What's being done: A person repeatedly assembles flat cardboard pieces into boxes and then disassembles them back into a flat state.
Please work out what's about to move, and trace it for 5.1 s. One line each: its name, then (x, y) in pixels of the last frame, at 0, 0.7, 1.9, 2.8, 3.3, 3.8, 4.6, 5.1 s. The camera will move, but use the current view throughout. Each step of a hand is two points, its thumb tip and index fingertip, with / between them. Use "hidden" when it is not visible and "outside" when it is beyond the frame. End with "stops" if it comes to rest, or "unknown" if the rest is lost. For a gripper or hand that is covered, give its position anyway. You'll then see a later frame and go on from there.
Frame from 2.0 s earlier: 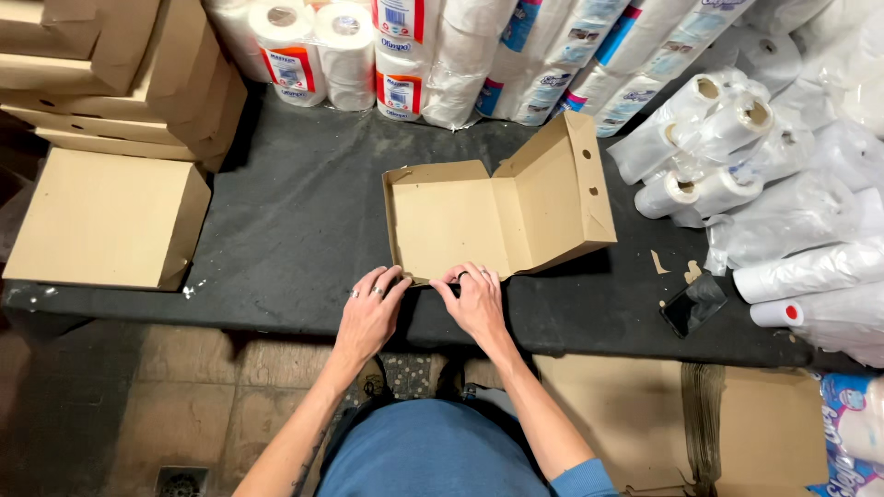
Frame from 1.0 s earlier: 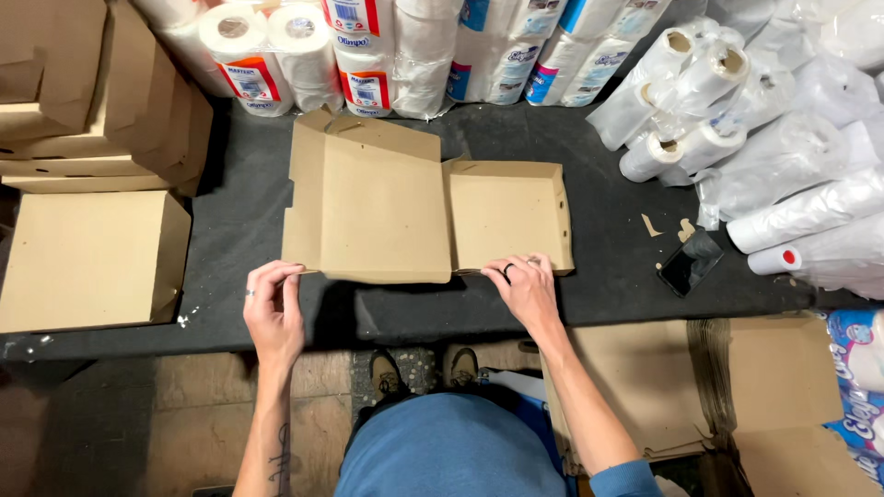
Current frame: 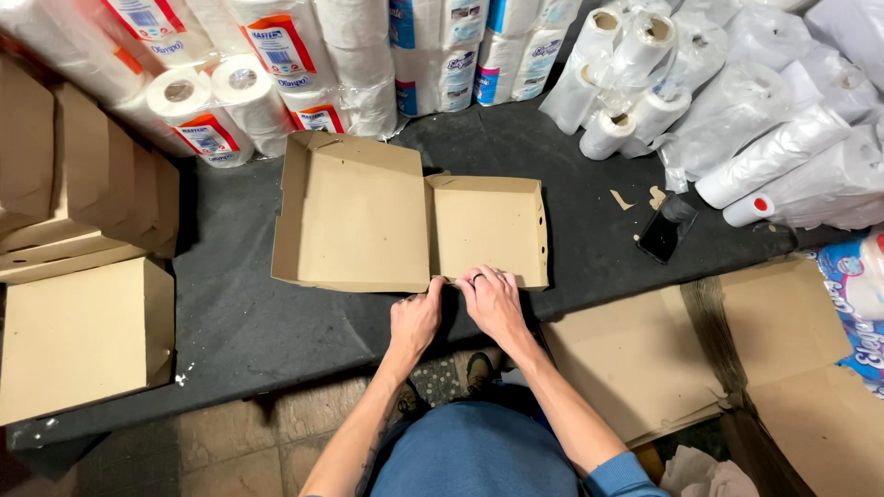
brown cardboard pizza box: (421, 224) (427, 250) (399, 183) (394, 190) (396, 190) (398, 190) (399, 189) (403, 215)
left hand: (432, 297)/(440, 282) (400, 322)/(404, 348) (405, 308)/(399, 300) (395, 326)/(399, 325) (402, 321)/(406, 316) (364, 336)/(363, 333) (432, 304)/(429, 305) (462, 344)/(484, 313)
right hand: (456, 282)/(463, 285) (476, 305)/(482, 292) (417, 309)/(417, 299) (414, 311)/(423, 309) (410, 309)/(422, 308) (445, 295)/(449, 288) (476, 294)/(477, 294) (450, 390)/(475, 401)

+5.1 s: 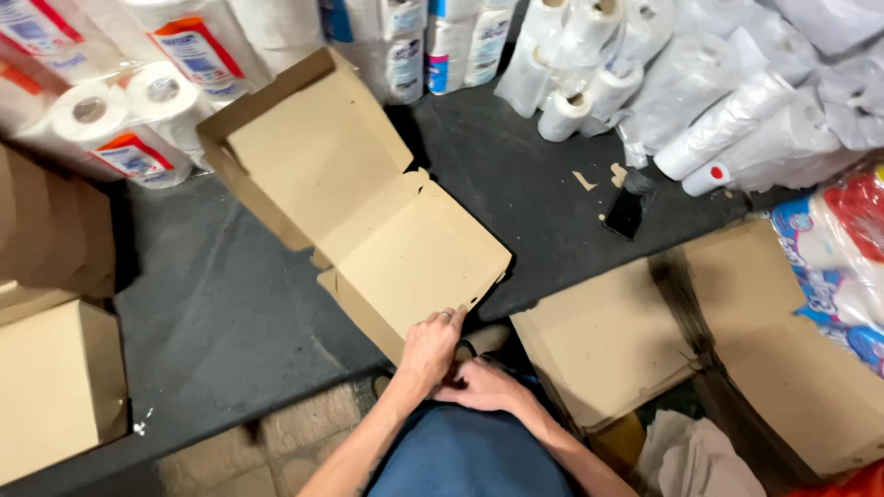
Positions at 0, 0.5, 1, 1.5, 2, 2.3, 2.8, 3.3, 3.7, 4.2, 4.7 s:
brown cardboard pizza box: (363, 218) (418, 255) (660, 294) (810, 332) (815, 333) (807, 334) (814, 335) (813, 330) (809, 331) (768, 304) (768, 304)
left hand: (440, 344)/(459, 310) (578, 389)/(584, 373) (546, 419)/(529, 433) (529, 403)/(532, 403) (528, 397)/(533, 396) (530, 404)/(535, 398) (540, 404)/(541, 398) (545, 398)/(547, 395) (538, 396)/(539, 390) (537, 398)/(542, 389) (387, 347)/(397, 361)
right hand: (432, 394)/(459, 401) (489, 362)/(494, 378) (758, 400)/(751, 413) (810, 448)/(801, 447) (776, 415)/(773, 423) (765, 414)/(756, 415) (794, 406)/(825, 419) (850, 473)/(880, 468) (840, 475)/(849, 473) (836, 455)/(850, 471) (526, 375)/(522, 377)

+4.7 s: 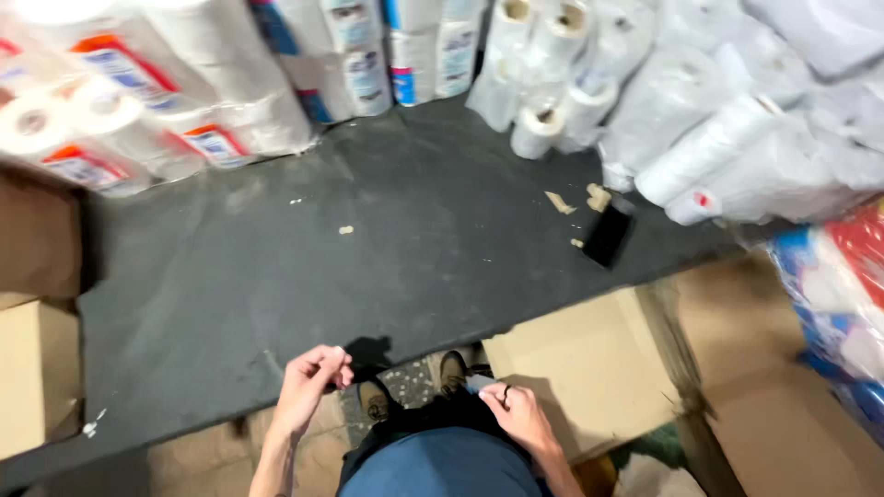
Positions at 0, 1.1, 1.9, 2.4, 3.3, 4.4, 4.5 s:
brown cardboard pizza box: (35, 376) outside (253, 321) (244, 306) (334, 249) stops
left hand: (340, 351)/(350, 366) (23, 403)/(37, 407) (242, 350)/(241, 355) (296, 401)/(257, 312) (336, 315)/(330, 321) (342, 320)/(337, 328) (341, 320)/(338, 327)
right hand: (486, 396)/(484, 398) (410, 401)/(419, 410) (377, 356)/(385, 304) (342, 342)/(375, 265) (371, 316)/(372, 308) (367, 309)/(364, 308) (369, 309)/(365, 309)

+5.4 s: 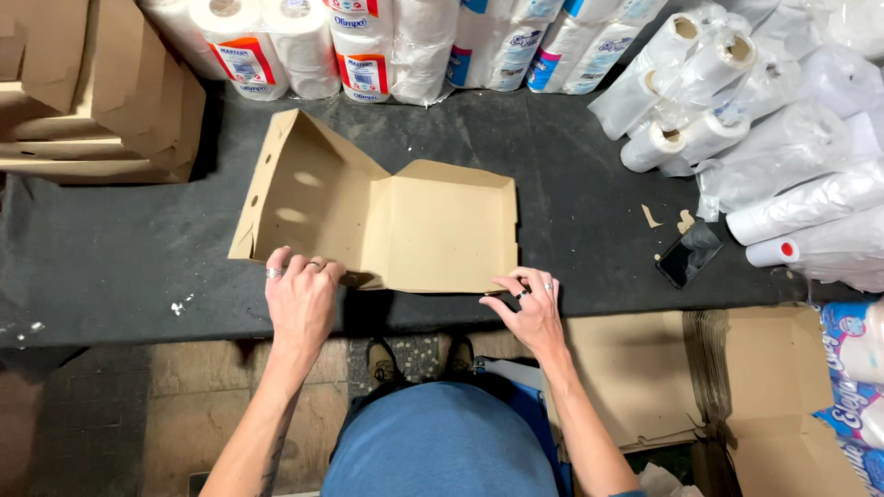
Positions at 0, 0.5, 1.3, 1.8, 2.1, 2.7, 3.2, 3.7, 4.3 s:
brown cardboard pizza box: (376, 228) (369, 229) (372, 223) (364, 236) (399, 214) (478, 192) (476, 198) (493, 214) (470, 209)
left hand: (336, 271)/(337, 277) (458, 289)/(452, 290) (458, 281)/(454, 285) (504, 276)/(493, 240) (499, 315)/(525, 284) (393, 283)/(392, 284) (368, 287)/(380, 273) (383, 272)/(383, 272) (311, 266)/(317, 264)
right hand: (485, 298)/(495, 282) (497, 288)/(496, 285) (519, 283)/(516, 282) (466, 350)/(464, 342) (503, 332)/(506, 328) (441, 289)/(444, 276) (409, 273)/(419, 273) (403, 267)/(413, 270) (451, 276)/(456, 258)

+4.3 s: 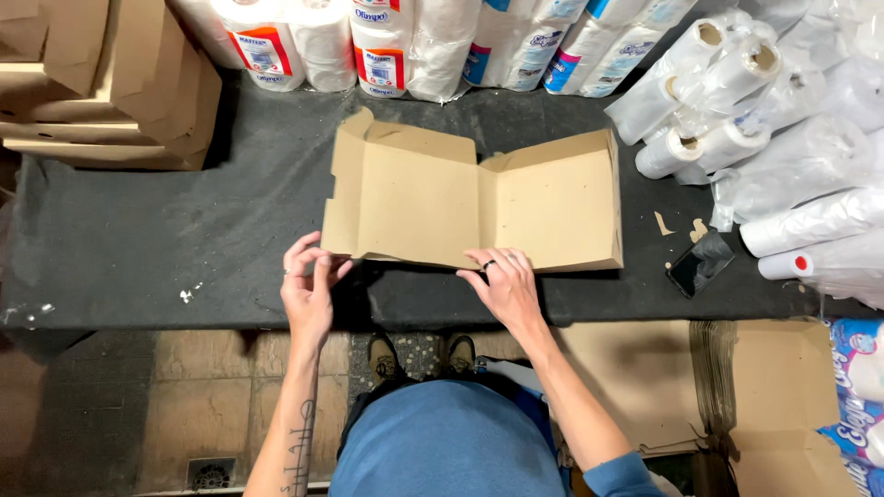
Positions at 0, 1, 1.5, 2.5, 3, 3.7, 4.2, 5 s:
brown cardboard pizza box: (483, 207) (483, 204) (469, 206) (456, 164) (454, 159) (461, 155) (462, 160) (459, 171)
left hand: (322, 258)/(328, 256) (463, 284)/(476, 273) (465, 288)/(470, 281) (399, 224)/(393, 197) (417, 301)/(426, 294) (399, 282)/(402, 284) (411, 289)/(406, 268) (461, 308)/(457, 310)
right hand: (461, 274)/(467, 256) (498, 270)/(502, 274) (499, 272)/(501, 273) (464, 316)/(454, 291) (448, 287)/(449, 288) (448, 277)/(455, 275) (499, 289)/(501, 285) (465, 359)/(473, 359)

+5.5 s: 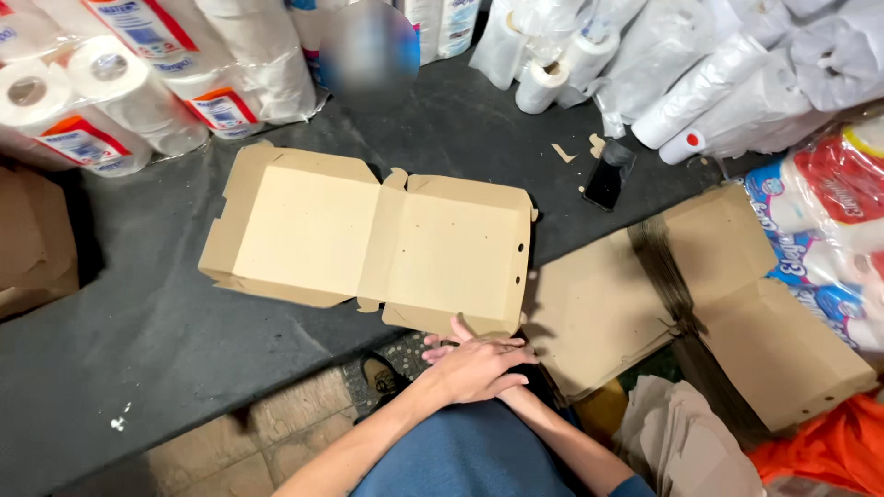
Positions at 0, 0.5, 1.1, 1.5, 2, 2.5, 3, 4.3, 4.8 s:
brown cardboard pizza box: (383, 242) (549, 253) (746, 296) (747, 296) (754, 294) (760, 292) (744, 293) hidden hidden
left hand: (528, 379)/(535, 358) (488, 376)/(494, 374) (480, 372)/(486, 368) (484, 369)/(488, 365) (491, 371)/(495, 365) (488, 371)/(490, 364) (477, 370)/(479, 362) outside outside
right hand: (453, 353)/(433, 325) (677, 335)/(658, 332) (789, 400)/(781, 396) (772, 393)/(760, 393) (747, 357)/(723, 360) (692, 273)/(687, 269) (683, 264)/(678, 265) unknown

